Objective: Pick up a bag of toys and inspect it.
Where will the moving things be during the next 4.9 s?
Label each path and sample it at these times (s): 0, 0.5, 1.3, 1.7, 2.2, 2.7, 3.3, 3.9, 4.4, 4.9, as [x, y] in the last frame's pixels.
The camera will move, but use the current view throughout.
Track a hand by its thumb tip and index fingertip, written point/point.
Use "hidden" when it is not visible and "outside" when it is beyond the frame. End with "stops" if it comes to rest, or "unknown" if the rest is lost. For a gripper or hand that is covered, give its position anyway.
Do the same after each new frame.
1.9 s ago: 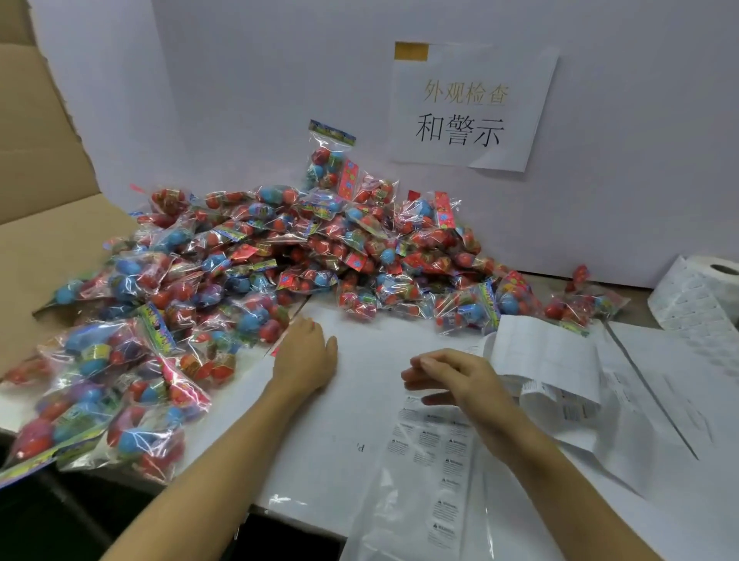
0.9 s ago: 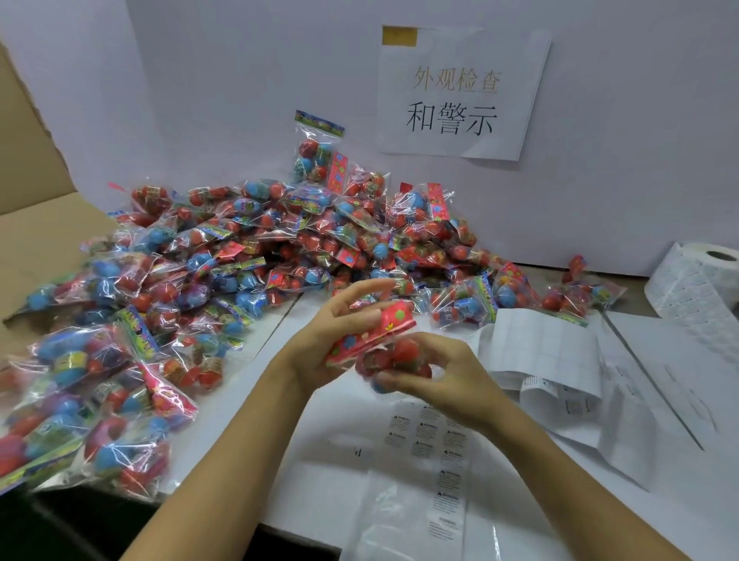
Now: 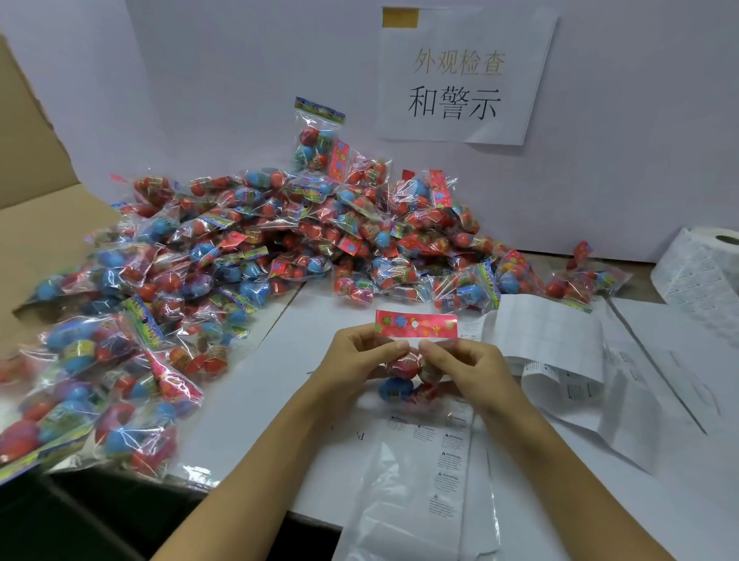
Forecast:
toy egg bag with red header: [415, 359] [425, 357] [415, 331] [415, 332] [412, 323] [421, 315] [415, 312] [408, 324] [414, 322] [411, 317]
left hand: [409, 338]/[414, 335] [412, 334]/[420, 339] [409, 335]/[408, 328] [406, 334]/[407, 330] [393, 317]/[406, 326] [401, 333]/[390, 304] [406, 331]/[406, 315] [390, 315]/[409, 330] [421, 361]/[421, 327] [416, 355]/[418, 332]
right hand: [423, 341]/[416, 353] [432, 336]/[430, 349] [438, 333]/[435, 323] [438, 333]/[434, 323] [403, 357]/[418, 329] [434, 337]/[430, 323] [423, 345]/[426, 314] [434, 333]/[430, 323] [444, 323]/[435, 317] [414, 344]/[414, 363]

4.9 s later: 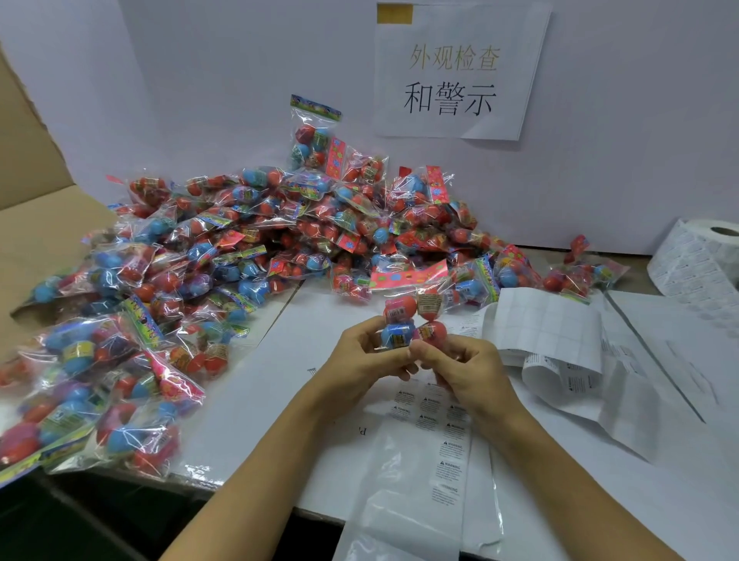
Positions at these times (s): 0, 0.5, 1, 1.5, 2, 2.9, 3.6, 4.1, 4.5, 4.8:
toy egg bag with red header: [411, 311] [408, 313] [410, 315] [391, 290] [450, 295] [421, 306] [411, 294] [437, 331] [421, 344] [425, 353]
left hand: [417, 350]/[418, 327] [410, 352]/[413, 344] [394, 360]/[412, 351] [399, 340]/[396, 323] [414, 344]/[398, 325] [406, 355]/[412, 351] [406, 340]/[404, 320] [397, 320]/[397, 326] [407, 331]/[417, 332] [418, 342]/[418, 343]
right hand: [415, 338]/[415, 357] [420, 347]/[410, 366] [437, 349]/[419, 365] [437, 330]/[449, 346] [438, 327]/[431, 323] [427, 346]/[427, 365] [444, 328]/[456, 335] [423, 339]/[425, 325] [428, 326]/[417, 340] [428, 330]/[418, 336]

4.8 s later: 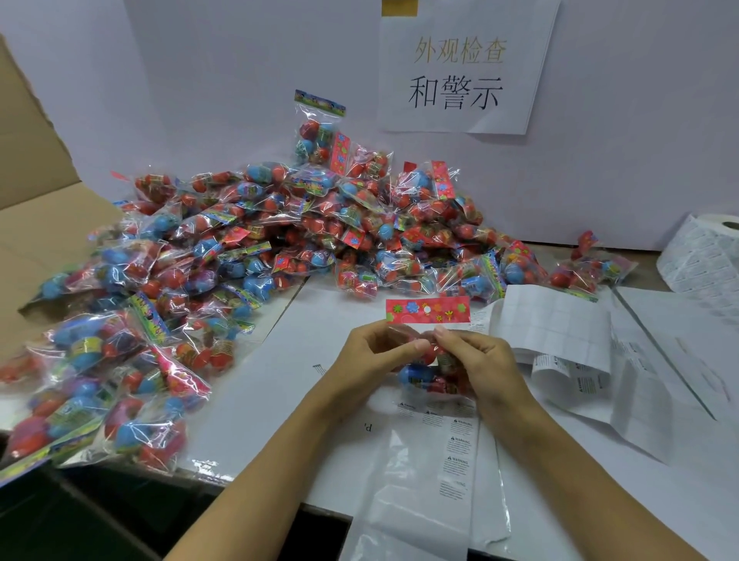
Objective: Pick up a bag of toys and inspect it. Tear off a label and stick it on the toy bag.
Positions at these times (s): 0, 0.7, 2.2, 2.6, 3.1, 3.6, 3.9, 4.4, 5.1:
toy egg bag with red header: [431, 349] [347, 315] stops
long white strip of labels: [438, 413] [438, 413] [417, 346] [415, 340] [415, 340] [417, 343] [418, 343] [426, 342] [430, 393]
left hand: [424, 339]/[424, 339] [349, 307]/[313, 286] [422, 380]/[424, 347] [414, 363]/[410, 328] [420, 355]/[409, 322] [425, 368]/[413, 328] [420, 375]/[407, 332] [428, 371]/[409, 327] [417, 325]/[433, 336]
right hand: [434, 327]/[423, 333] [440, 336]/[431, 327] [420, 373]/[424, 367] [430, 367]/[429, 355] [417, 362]/[431, 359] [427, 365]/[429, 367] [423, 369]/[429, 370] [432, 358]/[436, 369] [444, 333]/[446, 342]

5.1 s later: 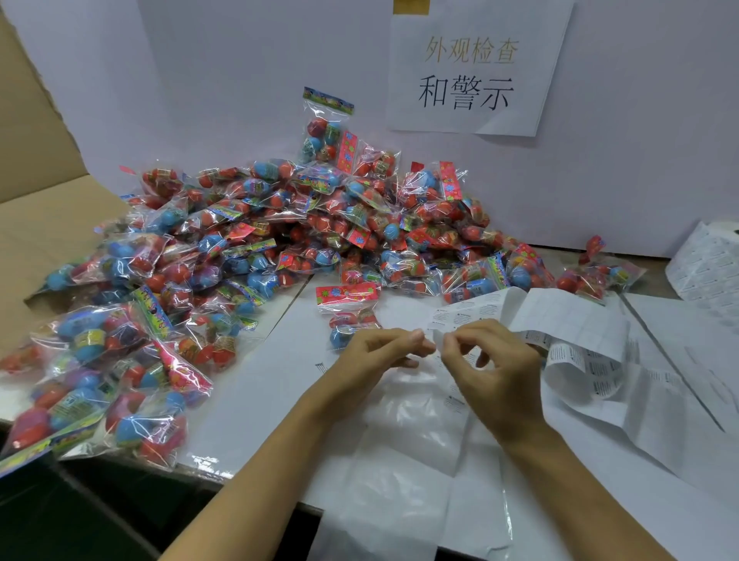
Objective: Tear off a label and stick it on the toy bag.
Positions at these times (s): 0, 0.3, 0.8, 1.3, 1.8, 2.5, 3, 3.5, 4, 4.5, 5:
toy egg bag with red header: [351, 316] [351, 316] [351, 314] [433, 331] [425, 344] [435, 329] [401, 305] stops
small white warning label: [438, 340] [429, 339] [445, 303] [524, 276] [501, 280] [527, 275] [436, 330] [424, 337] [425, 338] [422, 338] [428, 342]
left hand: [421, 327]/[437, 338] [418, 336]/[431, 346] [381, 321]/[346, 296] [441, 380]/[429, 318] [418, 328]/[422, 344] [444, 373]/[437, 328] [411, 328]/[409, 310] [414, 324]/[409, 309] [424, 342]/[409, 309] stops
right hand: [449, 335]/[450, 344] [414, 351]/[433, 321] [444, 332]/[450, 311] [447, 328]/[513, 275] [440, 334]/[495, 279] [455, 321]/[520, 277] [448, 331]/[446, 337] [434, 339]/[435, 345] [437, 333]/[438, 340] [431, 335]/[436, 332] [448, 328]/[441, 334]

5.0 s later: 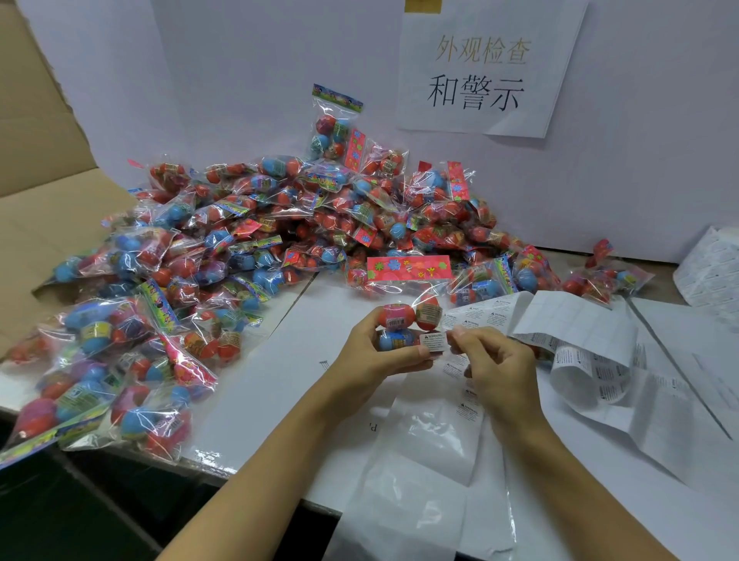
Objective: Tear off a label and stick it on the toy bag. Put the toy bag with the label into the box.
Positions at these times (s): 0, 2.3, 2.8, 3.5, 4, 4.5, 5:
toy egg bag with red header: [410, 308] [466, 333] [724, 551] hidden hidden hidden hidden
toy egg bag with blue-green header: [359, 275] [359, 275] [359, 275] [359, 275] [359, 275] [359, 275] [344, 291]
long white strip of labels: [446, 394] [446, 394] [446, 394] [508, 359] [505, 330] [514, 334] [462, 353]
small white warning label: [434, 342] [480, 377] outside hidden hidden hidden hidden
left hand: [429, 348]/[418, 312] [445, 358]/[432, 328] unknown
right hand: [454, 329]/[447, 334] [477, 355]/[478, 337] outside [683, 405]/[686, 420] [397, 322]/[398, 319] [411, 332]/[409, 319] [495, 283]/[535, 256]

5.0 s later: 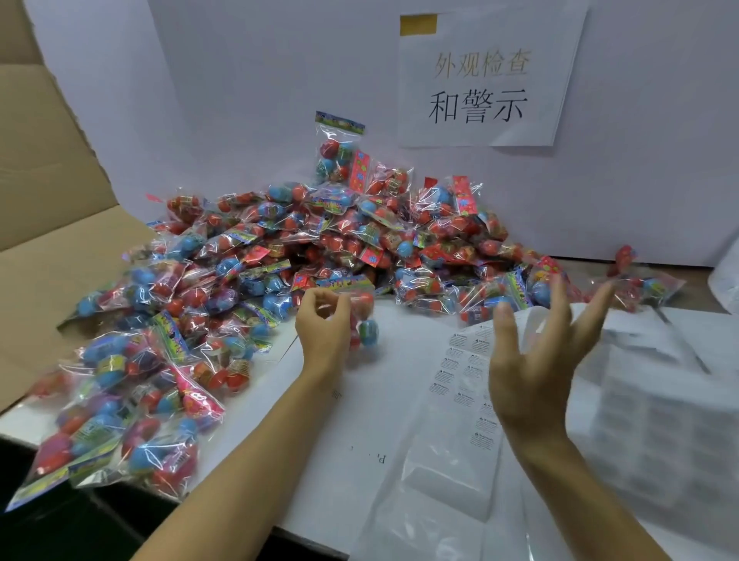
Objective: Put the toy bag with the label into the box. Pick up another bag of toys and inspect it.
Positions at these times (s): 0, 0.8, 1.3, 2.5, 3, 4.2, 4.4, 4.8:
toy egg bag with blue-green header: [350, 315] [434, 368] [435, 348] [440, 327] [440, 326] [433, 335] [448, 342] [457, 335]
long white strip of labels: [468, 382] [462, 424] stops
left hand: [345, 298]/[340, 302] [431, 349]/[437, 343] [430, 325]/[434, 325] [432, 355]/[428, 325] [437, 369]/[427, 328] [425, 342]/[420, 339] [428, 347]/[439, 341] [408, 336]/[412, 323]
right hand: [500, 304]/[544, 273] [436, 337]/[431, 350] [442, 326]/[433, 341] [456, 351]/[446, 349] [446, 369]/[446, 349] [452, 359]/[474, 338] [459, 352]/[455, 338] [474, 350]/[467, 333]

